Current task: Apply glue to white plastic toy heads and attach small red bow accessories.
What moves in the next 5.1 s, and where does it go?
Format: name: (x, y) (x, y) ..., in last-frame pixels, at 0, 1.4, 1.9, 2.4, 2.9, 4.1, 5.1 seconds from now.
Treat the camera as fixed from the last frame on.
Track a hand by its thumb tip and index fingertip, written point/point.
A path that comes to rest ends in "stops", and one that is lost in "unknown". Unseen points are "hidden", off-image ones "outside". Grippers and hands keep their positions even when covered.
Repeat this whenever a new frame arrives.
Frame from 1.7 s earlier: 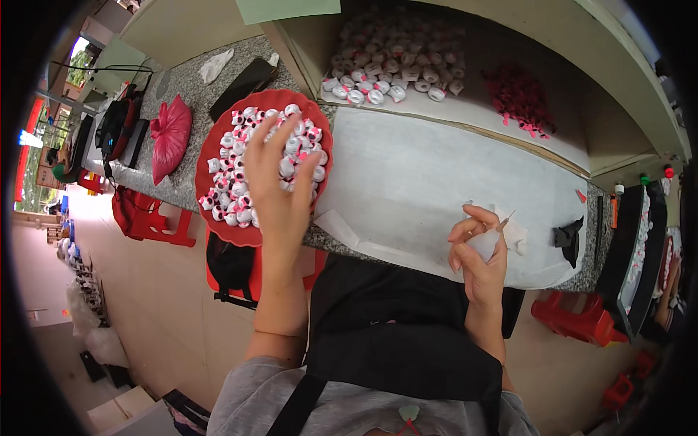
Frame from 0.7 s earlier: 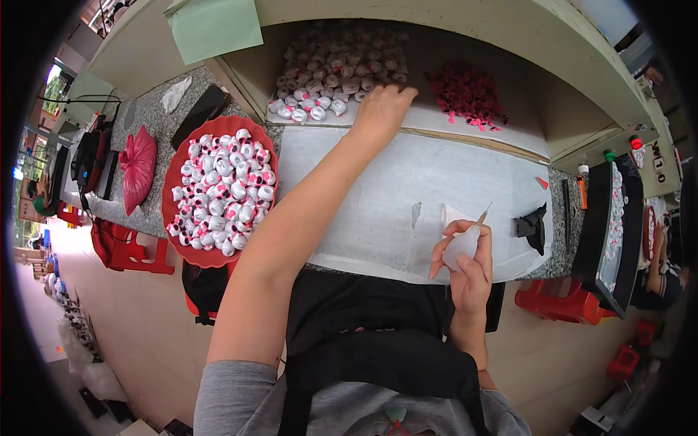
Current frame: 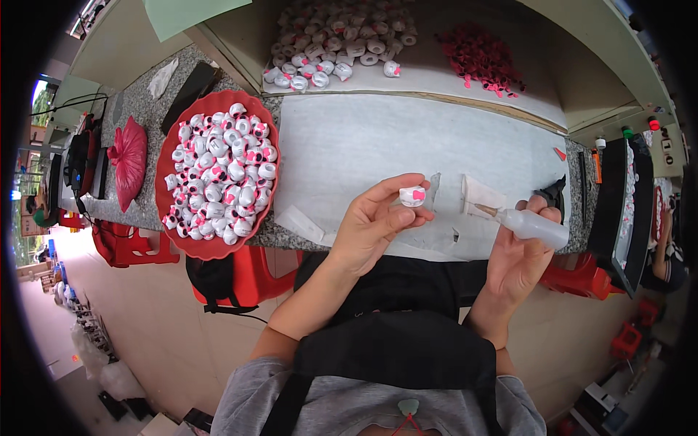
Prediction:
translucent glue bottle: (533, 227) (480, 278) (481, 281) (480, 281) (472, 281) (481, 104) (467, 214)
white and pink toy head: (412, 196) (407, 212) (413, 217) (412, 217) (414, 219) (359, 190) (421, 219)
left hand: (411, 206)/(418, 177) (411, 231)/(407, 193) (416, 236)/(412, 198) (416, 236)/(414, 198) (418, 239)/(420, 204) (372, 209)/(359, 176) (422, 235)/(420, 197)
right hand: (528, 234)/(544, 211) (453, 299)/(492, 268) (452, 300)/(493, 273) (455, 301)/(498, 275) (447, 299)/(490, 273) (481, 108)/(480, 94) (439, 210)/(440, 189)

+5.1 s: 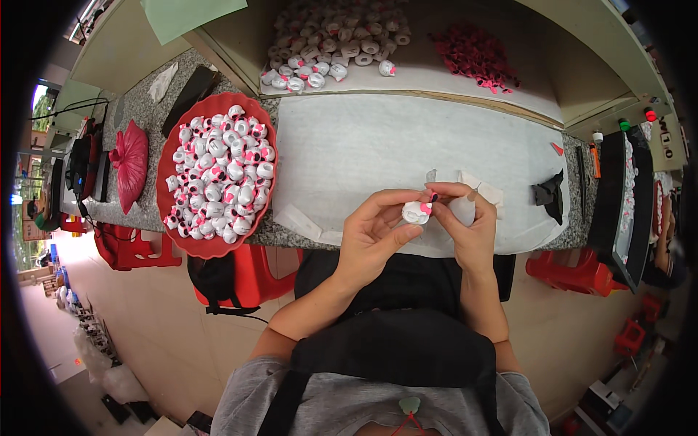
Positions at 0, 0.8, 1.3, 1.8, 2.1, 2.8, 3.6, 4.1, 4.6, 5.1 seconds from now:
translucent glue bottle: (462, 209) (466, 221) (463, 224) (453, 230) (456, 225) (450, 224) (461, 213) (498, 211) (506, 259) (474, 275)
white and pink toy head: (416, 213) (415, 208) (415, 215) (420, 229) (423, 223) (415, 217) hidden hidden hidden hidden
white and pink toy head: (387, 68) (387, 68) (387, 68) (387, 68) (387, 68) (387, 68) (385, 68) (403, 126) (411, 207) (411, 210)
small red bow accessory: (433, 198) (421, 223) (416, 223) (423, 237) (415, 230) (408, 225) hidden hidden hidden hidden
left hand: (417, 229)/(414, 192) (408, 220)/(413, 196) (412, 231)/(412, 203) (411, 238)/(417, 218) (413, 233)/(418, 209) (408, 231)/(413, 204) (374, 93)/(373, 73) (422, 139)/(422, 116) (408, 220)/(406, 185) (406, 228)/(403, 190)
right hand: (435, 205)/(435, 185) (430, 225)/(437, 218) (427, 227)/(437, 216) (418, 242)/(424, 217) (419, 237)/(429, 214) (420, 232)/(417, 206) (455, 226)/(459, 189) (495, 221)/(500, 198) (491, 271)/(524, 240) (444, 297)/(490, 266)

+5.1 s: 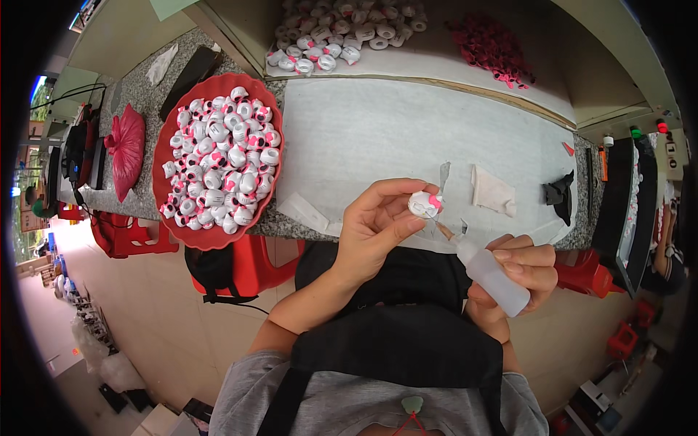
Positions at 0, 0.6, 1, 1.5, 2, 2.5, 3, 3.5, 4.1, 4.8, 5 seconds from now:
translucent glue bottle: (493, 277) (497, 280) (495, 280) (492, 282) (521, 139) (478, 52) (498, 67) (470, 190) (486, 217) (473, 233) (470, 231)
white and pink toy head: (424, 204) (428, 209) (428, 209) (428, 209) (380, 178) (386, 182) (394, 185) (419, 197) (422, 200) (428, 217) (434, 229)
small red bow accessory: hidden hidden hidden hidden hidden hidden (479, 68) (440, 183) (441, 219) (433, 227) (433, 238)
left hand: (421, 223)/(419, 183) (424, 226)/(423, 187) (427, 230)/(426, 193) (426, 227)/(430, 198) (386, 198)/(378, 166) (391, 201)/(385, 167) (399, 206)/(392, 171) (422, 215)/(419, 179) (421, 218)/(420, 185) (421, 233)/(424, 203) (424, 241)/(433, 213)
right hand: (461, 300)/(509, 269) (477, 295)/(517, 274) (472, 298)/(512, 274) (453, 294)/(506, 276) (508, 144)/(522, 124) (472, 59)/(479, 43) (487, 77)/(487, 65) (438, 190)/(445, 181) (454, 217)/(460, 211) (437, 232)/(450, 206) (431, 246)/(437, 215)

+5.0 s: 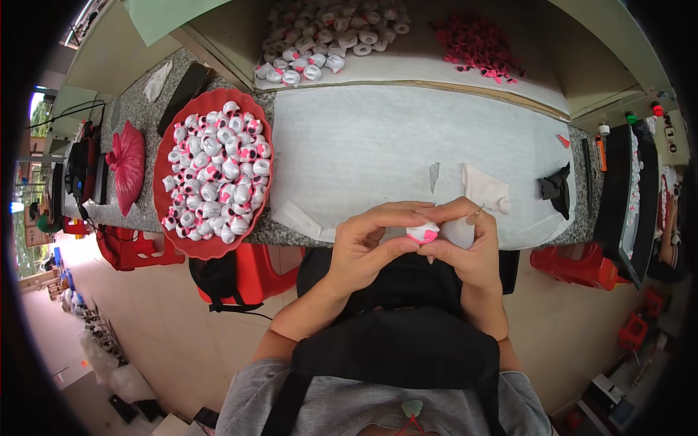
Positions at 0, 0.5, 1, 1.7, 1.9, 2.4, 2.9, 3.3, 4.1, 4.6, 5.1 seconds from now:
translucent glue bottle: (458, 231) (457, 231) (455, 231) (448, 224) (460, 211) (480, 219) (526, 229) (481, 281) (478, 286) (475, 287) (469, 285)
white and pink toy head: (422, 231) (421, 232) (422, 226) (366, 206) hidden hidden hidden hidden hidden hidden hidden
white and pink toy head: hidden hidden hidden hidden hidden hidden (399, 180) (400, 206) (405, 210) (409, 213) (409, 215)
left hand: (412, 243)/(418, 215) (410, 246)/(418, 223) (412, 240)/(419, 216) (369, 223)/(365, 197) (221, 167)/(188, 146) (366, 43)/(373, 33) (401, 198)/(395, 163) (401, 226)/(394, 185) unknown
right hand: (419, 248)/(424, 217) (421, 247)/(424, 220) (423, 238)/(425, 211) (414, 226)/(415, 189) (434, 216)/(440, 168) (480, 231)/(478, 198) (516, 237)/(539, 212) (453, 312)/(502, 272) (454, 308)/(503, 280) (450, 301)/(498, 280) (457, 295)/(493, 279)

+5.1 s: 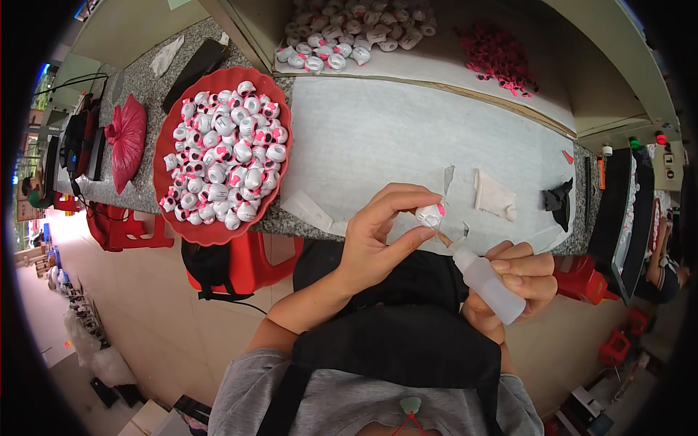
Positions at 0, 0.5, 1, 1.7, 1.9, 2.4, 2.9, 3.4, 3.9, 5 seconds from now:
translucent glue bottle: (489, 286) (527, 231) (500, 79) (488, 219) (485, 220) (476, 228) stops
white and pink toy head: (430, 214) (401, 186) (390, 182) (426, 197) (434, 204) (432, 210) (439, 228) stops
small red bow accessory: hidden hidden hidden (436, 216) (436, 215) (433, 220) (438, 237) (435, 236) (431, 230) hidden
left hand: (428, 233)/(433, 199) (406, 211)/(402, 172) (395, 203)/(387, 163) (422, 214)/(429, 186) (426, 215)/(437, 191) (426, 226)/(431, 195) (428, 238)/(436, 216) stops
right hand: (477, 294)/(510, 281) (514, 232)/(541, 222) (492, 81)/(499, 71) (447, 218)/(455, 210) (447, 218)/(455, 209) (441, 228)/(453, 205) (439, 242)/(444, 212) (437, 243)/(445, 215) (438, 236)/(439, 207) (439, 236)/(443, 210)

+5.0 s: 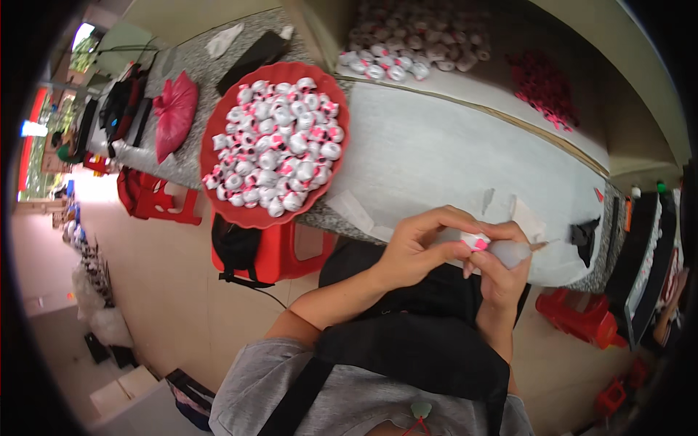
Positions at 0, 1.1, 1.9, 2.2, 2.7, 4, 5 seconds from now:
translucent glue bottle: (508, 253) (531, 247) (553, 281) (527, 299) (524, 303) (520, 305) (540, 104)
white and pink toy head: hidden (449, 61) (466, 217) (467, 220) (471, 224) (471, 230) (443, 198)
left hand: (464, 249)/(474, 232) (448, 74)/(447, 59) (467, 233)/(466, 196) (466, 238)/(467, 199) (468, 240)/(470, 203) (468, 248)/(477, 217) (446, 216)/(442, 177)
right hand: (474, 253)/(482, 230) (532, 254)/(532, 224) (542, 293)/(568, 270) (499, 323)/(542, 292) (503, 320)/(542, 297) (503, 320)/(536, 302) (534, 108)/(544, 101)

